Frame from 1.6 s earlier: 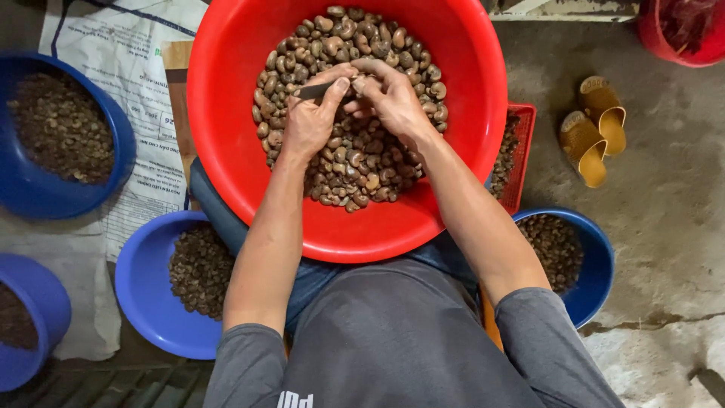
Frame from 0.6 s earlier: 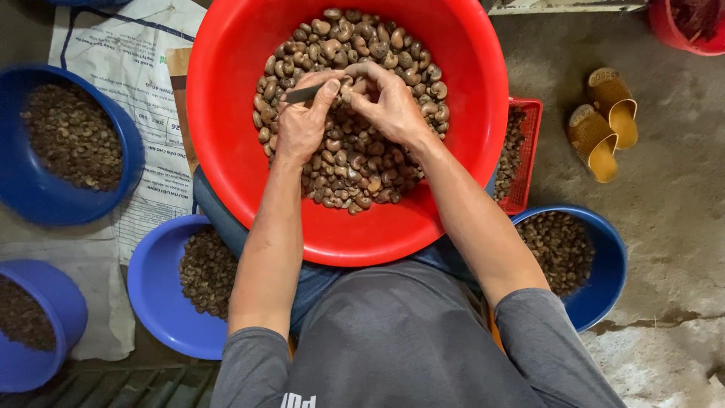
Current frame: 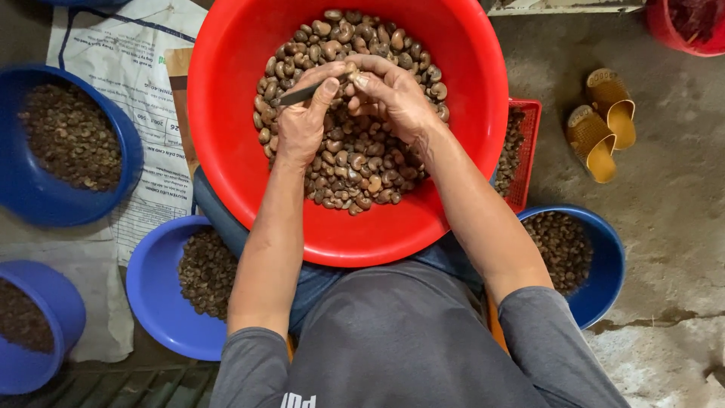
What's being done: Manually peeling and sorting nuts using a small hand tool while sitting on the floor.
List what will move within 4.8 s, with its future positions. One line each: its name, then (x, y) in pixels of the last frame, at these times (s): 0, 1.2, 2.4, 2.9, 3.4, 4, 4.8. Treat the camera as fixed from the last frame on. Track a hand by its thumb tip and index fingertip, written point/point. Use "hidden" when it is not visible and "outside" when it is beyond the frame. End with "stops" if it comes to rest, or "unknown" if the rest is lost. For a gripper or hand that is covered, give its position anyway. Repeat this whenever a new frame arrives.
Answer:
small dark peeling knife: (300, 95) (301, 94) (321, 93) (279, 81) (282, 84) (296, 92) (295, 95)
left hand: (336, 83)/(344, 72) (336, 84)/(342, 72) (332, 93)/(341, 98) (298, 67)/(299, 53) (300, 72)/(300, 59) (322, 81)/(328, 69) (326, 86)/(333, 77)
right hand: (359, 80)/(349, 61) (353, 84)/(345, 70) (546, 227)/(546, 226) (427, 112)/(420, 91) (329, 125)/(323, 119) (346, 78)/(339, 73) (336, 95)/(331, 63)

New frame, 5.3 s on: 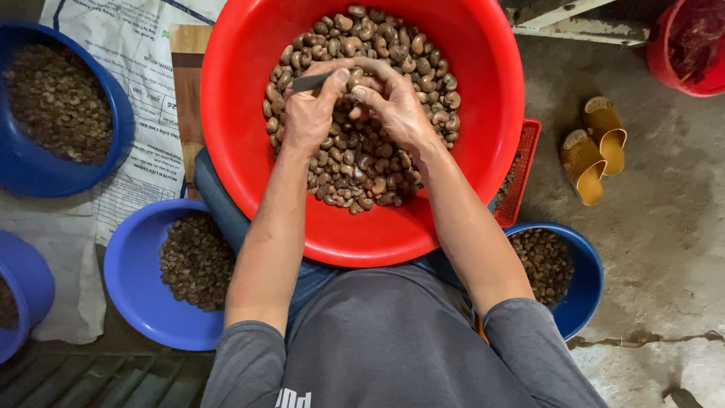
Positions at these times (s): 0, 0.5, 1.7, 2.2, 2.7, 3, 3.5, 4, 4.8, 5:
brown cashew nut: (357, 77) (366, 64) (368, 70) (365, 70) (360, 72) (363, 73) stops
right hand: (357, 92)/(354, 60) (363, 80)/(366, 53) (358, 83)/(363, 61) (361, 80)/(362, 60) (364, 77)/(360, 57) (361, 83)/(362, 55) stops

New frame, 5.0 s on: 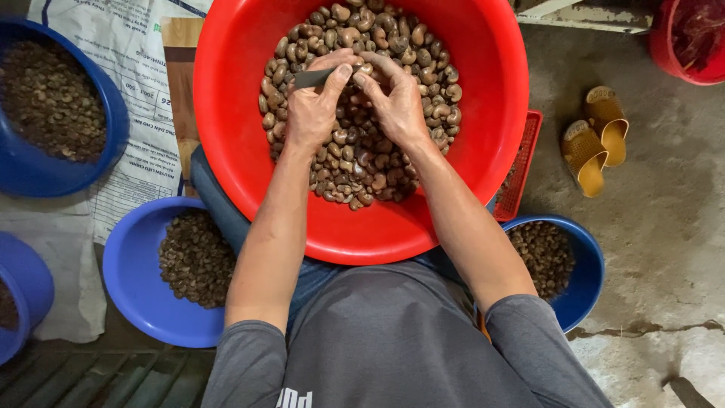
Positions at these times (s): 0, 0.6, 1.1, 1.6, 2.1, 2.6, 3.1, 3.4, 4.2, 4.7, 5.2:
small dark peeling knife: (314, 78) (316, 78) (320, 79) stops

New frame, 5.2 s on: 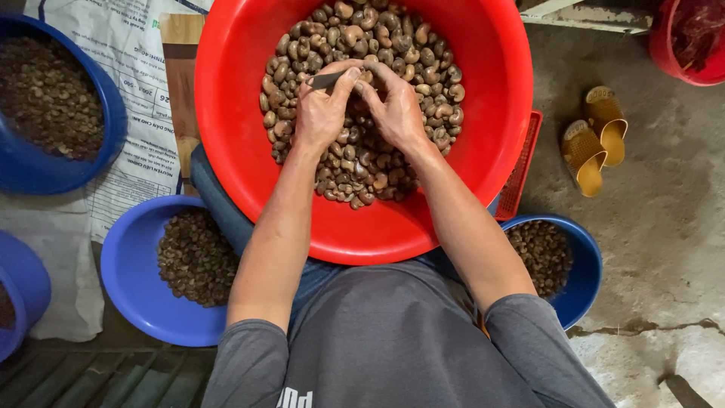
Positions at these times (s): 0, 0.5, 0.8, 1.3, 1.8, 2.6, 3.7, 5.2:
small dark peeling knife: (326, 80) (323, 79) (323, 79) (315, 79) (316, 80) (314, 78) (312, 76) (274, 179)
left hand: (354, 75)/(360, 64) (352, 73)/(357, 62) (351, 72)/(357, 64) (348, 72)/(354, 64) (346, 71)/(353, 62) (346, 69)/(351, 60) (346, 68)/(350, 56) (310, 163)/(315, 154)
right hand: (358, 86)/(363, 62) (355, 87)/(359, 61) (355, 86)/(361, 65) (353, 86)/(359, 69) (353, 87)/(360, 68) (358, 80)/(357, 75) (371, 72)/(357, 65) (467, 198)/(467, 192)

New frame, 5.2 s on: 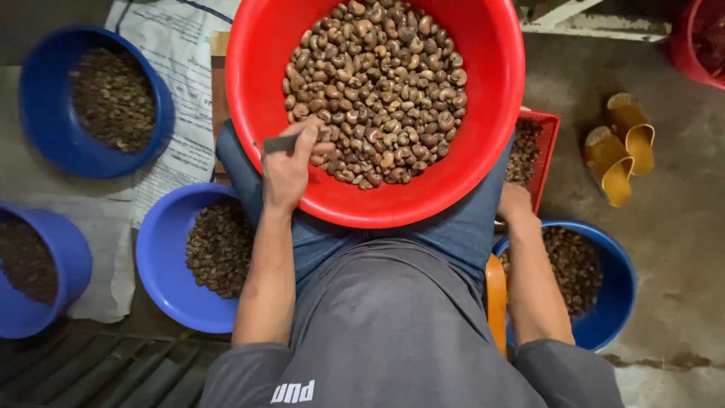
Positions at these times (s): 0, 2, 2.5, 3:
small dark peeling knife: (282, 144) (276, 173) (275, 173) (280, 166)
left hand: (313, 128)/(320, 124) (308, 153)/(314, 148) stops

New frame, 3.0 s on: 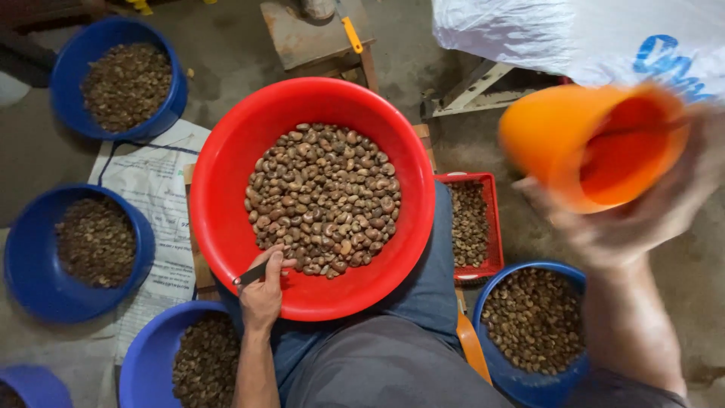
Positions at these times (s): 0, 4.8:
left hand: (279, 258)/(283, 248) (282, 241)/(286, 235)

